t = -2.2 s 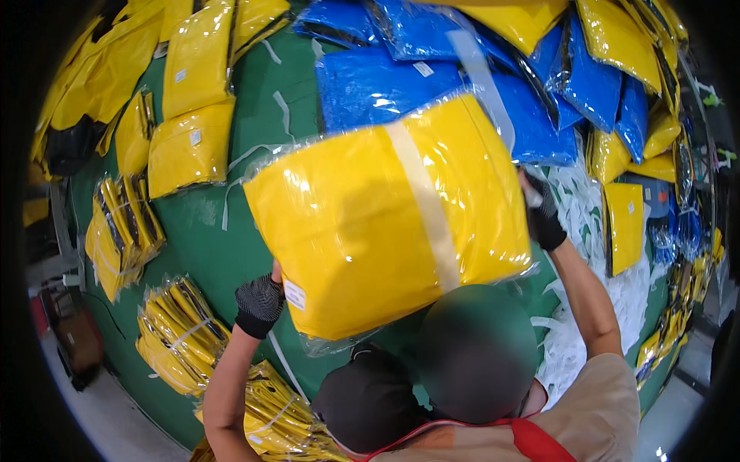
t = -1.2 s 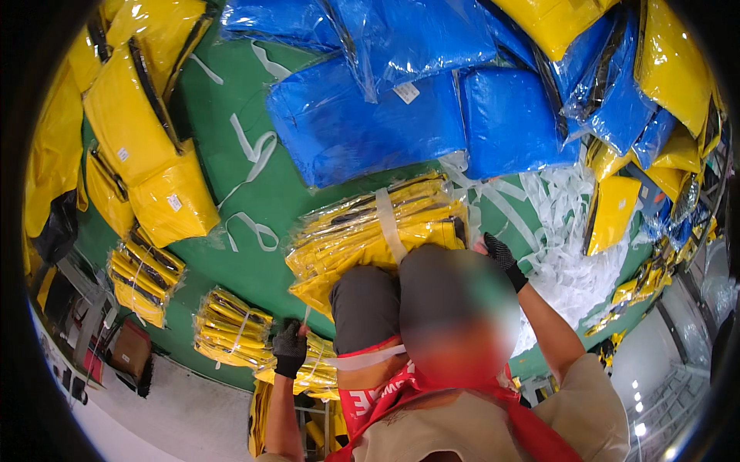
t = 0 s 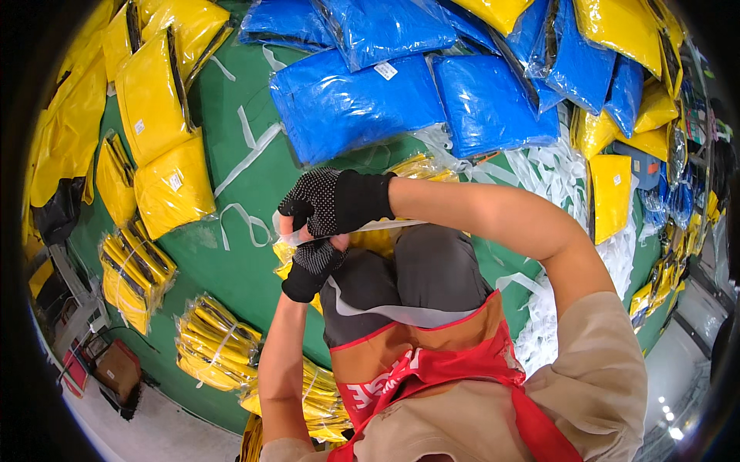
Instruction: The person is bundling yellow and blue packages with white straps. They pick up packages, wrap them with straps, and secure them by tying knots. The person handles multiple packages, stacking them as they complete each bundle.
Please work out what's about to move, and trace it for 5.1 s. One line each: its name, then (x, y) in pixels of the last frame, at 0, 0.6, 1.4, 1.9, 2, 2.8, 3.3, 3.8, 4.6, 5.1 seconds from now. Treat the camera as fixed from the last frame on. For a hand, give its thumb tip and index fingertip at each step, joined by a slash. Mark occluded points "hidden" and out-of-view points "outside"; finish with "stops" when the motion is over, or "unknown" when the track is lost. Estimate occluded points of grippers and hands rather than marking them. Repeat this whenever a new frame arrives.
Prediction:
long white strap: (399, 314) (396, 273) (377, 332) (375, 335) (370, 346) (372, 367) (377, 347) (337, 319) (347, 291) (344, 301)
left hand: (345, 233)/(343, 215) (365, 193)/(355, 189) (285, 320)/(267, 317) (324, 273)/(319, 283) (324, 272)/(319, 282) (330, 268)/(325, 274) (319, 298)/(327, 291) (243, 330)/(254, 333) (296, 294)/(293, 286) (282, 272)/(294, 268)
right hand: (306, 240)/(293, 233) (378, 189)/(383, 186) (380, 204)/(388, 201) (371, 290)/(377, 288) (369, 302)/(374, 301) (346, 322)/(353, 315) (265, 294)/(285, 292) (295, 296)/(297, 282) (297, 288)/(297, 286) (288, 291)/(281, 288)

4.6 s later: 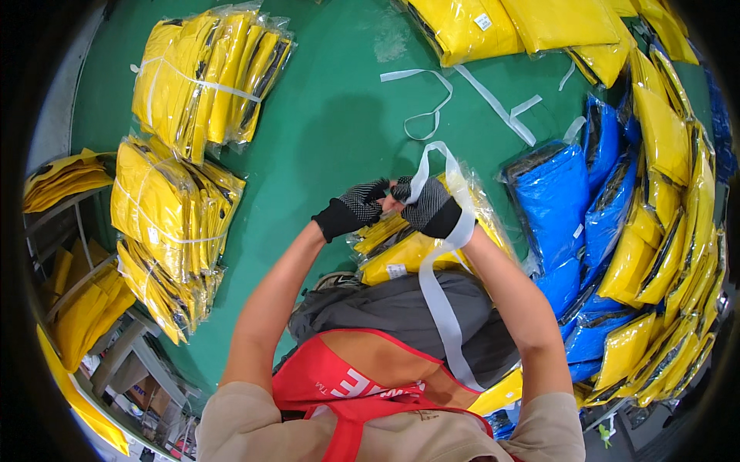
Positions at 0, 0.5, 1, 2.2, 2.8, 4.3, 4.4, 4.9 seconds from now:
long white strap: (434, 271) (429, 276) (429, 286) (487, 181) (499, 193) (436, 165) (433, 165) (429, 167)
left hand: (382, 202)/(390, 194) (407, 177)/(407, 186) (403, 163)/(404, 180) (407, 173)/(411, 180) (402, 151)/(414, 152) (404, 193)/(410, 185) (398, 190)/(401, 182) (401, 184)/(406, 183)
right hand: (397, 204)/(395, 201) (410, 202)/(406, 189) (421, 200)/(419, 222) (406, 179)/(415, 190) (409, 198)/(410, 198) (419, 195)/(415, 187) stops

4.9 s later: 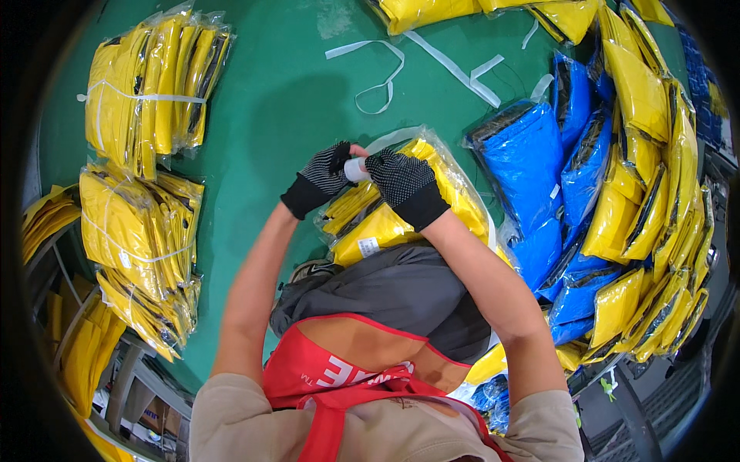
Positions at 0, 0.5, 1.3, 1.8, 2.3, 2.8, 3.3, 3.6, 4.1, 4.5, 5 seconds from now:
bundle of yellow packages: (405, 211) (405, 211) (405, 211) (397, 218) (403, 201) (399, 206) (409, 231) (416, 238) (424, 248) stops
long white strap: (391, 140) (371, 163) (467, 155) (236, 167) (411, 323) (411, 323) (411, 323) (411, 323) (411, 323) (355, 116) (300, 159)
small thread snips: hidden hidden hidden (503, 275) (503, 275) (503, 275) (500, 284) (498, 289) (525, 281) (467, 281) (344, 262)
left hand: (359, 164)/(364, 162) (328, 139)/(333, 142) (379, 175)/(389, 106) (201, 268)/(216, 238) (471, 290)/(489, 280) (436, 304)/(438, 294) (481, 301)/(516, 278) (495, 287)/(515, 264) (462, 212)/(487, 182) (357, 167)/(343, 128) (251, 206)/(251, 210)
right hand: (379, 173)/(374, 168) (395, 205)/(387, 197) (526, 211)/(522, 209) (469, 307)/(498, 295) (462, 286)/(492, 287) (471, 294)/(462, 298) (487, 264)/(494, 257) (496, 286)/(500, 279) (516, 281)/(525, 274) (456, 274)/(445, 252) (363, 250)/(331, 252)

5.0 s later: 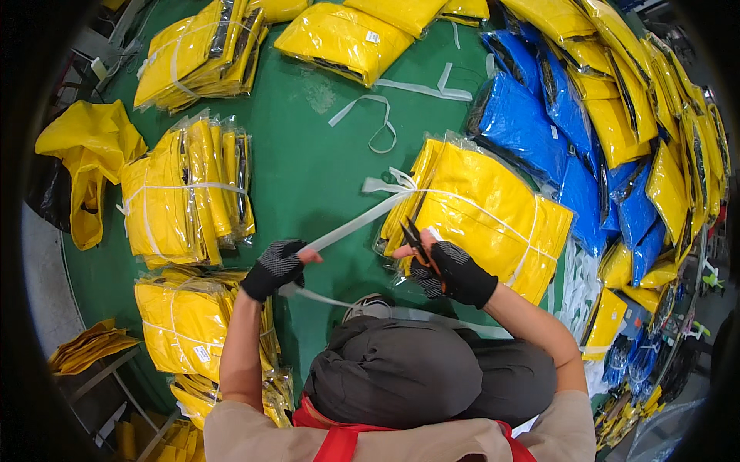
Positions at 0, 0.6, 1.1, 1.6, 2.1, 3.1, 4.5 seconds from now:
bundle of yellow packages: (476, 219) (476, 219) (476, 219) (476, 219) (468, 227) (359, 162) (359, 162)
long white strap: (341, 233) (340, 234) (340, 233) (331, 243) (393, 271) (489, 311) (473, 333)
small thread snips: (416, 245) (389, 219) (392, 228) (385, 216) (464, 238) (587, 275) (563, 426)
left hand: (316, 250)/(317, 261) (304, 257)/(310, 274) (311, 265)/(313, 281) (310, 272)/(310, 290) (390, 213)/(386, 201) (421, 306)/(428, 293) (443, 85)/(436, 73)
right hand: (427, 234)/(402, 256) (392, 204)/(376, 233) (395, 218)/(386, 246) (389, 210)/(386, 237) (551, 248)/(538, 239) (580, 275)/(557, 272) (554, 424)/(562, 419)

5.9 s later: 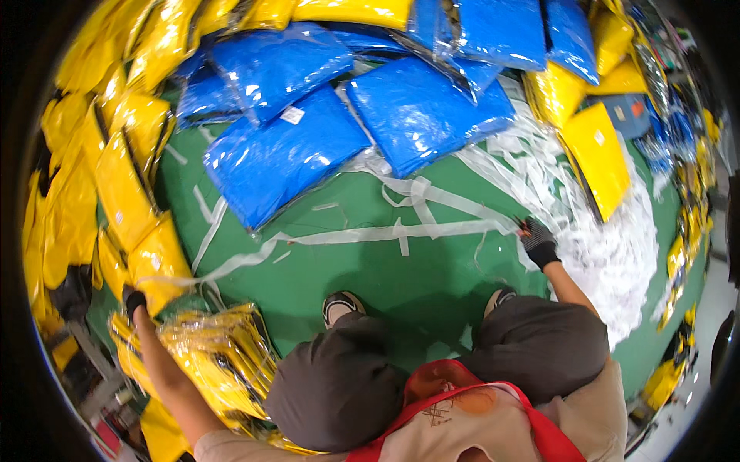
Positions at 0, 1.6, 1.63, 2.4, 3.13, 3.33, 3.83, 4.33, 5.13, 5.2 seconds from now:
long white strap: (347, 236) (268, 261) stops
small thread snips: (520, 225) (594, 201) (591, 209) (514, 160) (445, 247) (442, 257) (485, 187) (485, 187) (485, 187) hidden
yellow wrapped package: (595, 158) (603, 156) (604, 161) (508, 115) (377, 262) (371, 276) (378, 264) (395, 258) (400, 230) (400, 230)
yellow wrapped package: (555, 92) (555, 92) (555, 92) (555, 92) (555, 92) (555, 92) (555, 92) (558, 93) (567, 138) (552, 164)
left hand: (149, 283)/(133, 275) (567, 115)/(553, 120) (568, 102)/(554, 108) (506, 151)/(491, 135) (337, 271)/(331, 270) (330, 292)/(325, 293) (342, 250)/(324, 241) (440, 253)/(420, 219) (405, 241)/(400, 223) (392, 225)/(390, 210)
right hand: (518, 234)/(524, 225) (613, 195)/(619, 191) (604, 200)/(612, 193) (541, 151)/(528, 144) (458, 243)/(456, 236) (458, 260)/(457, 250) (454, 238)/(465, 201) (563, 113)/(580, 119) (598, 175)/(592, 164) (585, 205)/(579, 191)

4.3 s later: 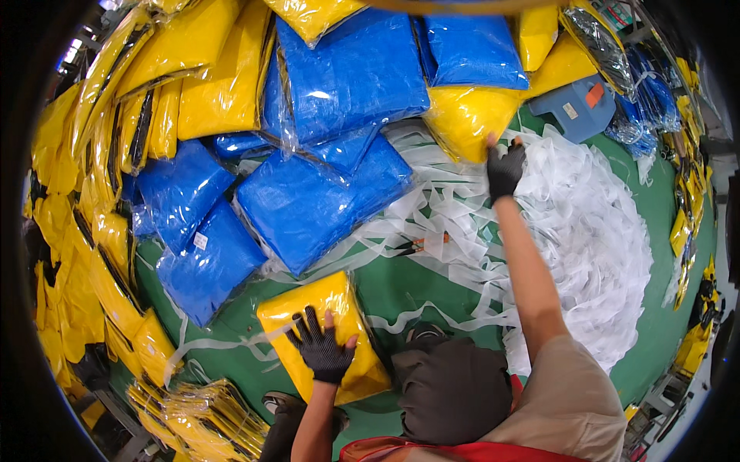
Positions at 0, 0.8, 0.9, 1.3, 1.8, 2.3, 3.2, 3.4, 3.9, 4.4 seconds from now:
yellow wrapped package: (324, 337) (329, 308) stops
yellow wrapped package: (472, 119) (467, 195) (442, 242) (302, 354) (312, 349) (298, 341) (317, 344) (318, 334) (322, 340) (322, 340)
yellow wrapped package: (318, 14) (318, 14) (318, 14) (318, 14) (318, 14) (318, 14) (318, 14) (318, 14) (318, 14) outside
left hand: (353, 336)/(324, 310) (301, 341)/(298, 322) (283, 331)/(288, 312) (285, 361)/(285, 343) (274, 365)/(275, 354) (260, 362)/(259, 343) (319, 322)/(298, 295) (324, 324)/(301, 299) (208, 156)/(208, 141) (218, 81)/(226, 72)
right hand: (488, 140)/(514, 138) (526, 229)/(522, 209) (505, 276)/(503, 252) (359, 381)/(364, 335) (414, 392)/(424, 379) (328, 330)/(324, 281) (360, 380)/(357, 343) (358, 370)/(358, 340) (356, 232)/(359, 220) (399, 0)/outside

